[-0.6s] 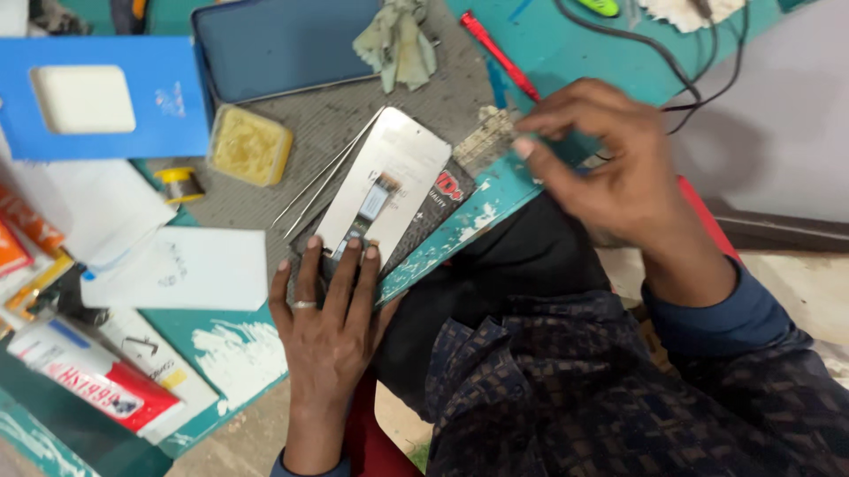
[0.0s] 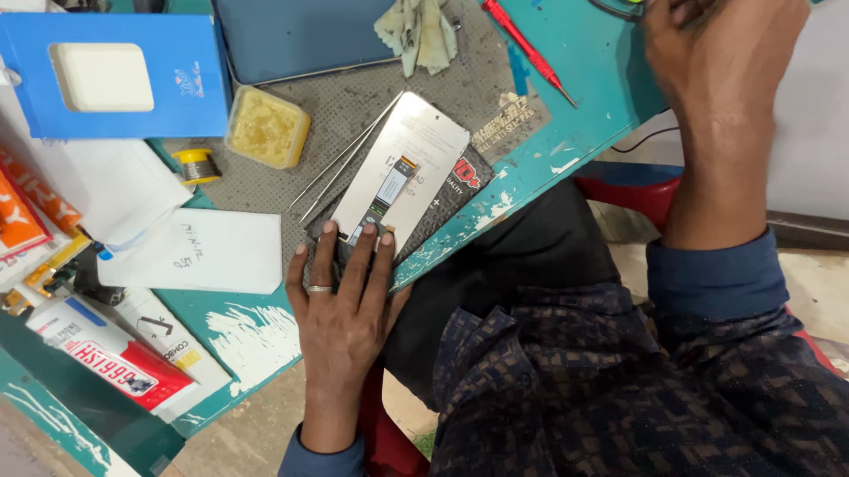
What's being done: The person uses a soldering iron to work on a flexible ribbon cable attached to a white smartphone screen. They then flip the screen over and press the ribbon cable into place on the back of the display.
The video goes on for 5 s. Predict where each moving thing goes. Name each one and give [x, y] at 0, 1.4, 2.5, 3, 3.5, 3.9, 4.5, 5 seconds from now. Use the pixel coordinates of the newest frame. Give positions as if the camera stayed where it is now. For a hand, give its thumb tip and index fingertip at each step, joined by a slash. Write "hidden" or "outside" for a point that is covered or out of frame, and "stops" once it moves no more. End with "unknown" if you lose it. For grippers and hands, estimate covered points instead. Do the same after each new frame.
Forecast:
small metal scalpel blade: hidden [400, 215] [384, 170] [406, 205] [304, 97] [243, 100] [250, 108] [414, 123]
left hand: [407, 279]/[385, 238] [395, 257]/[391, 222] [383, 258]/[382, 221] [386, 261]/[384, 225] [383, 259]/[380, 219] stops
right hand: [677, 11]/[679, 22] [427, 233]/[417, 229] [401, 192]/[400, 175] [437, 236]/[420, 221] [338, 106]/[339, 91] [275, 96]/[282, 94] [283, 103]/[291, 99] [418, 147]/[411, 136]

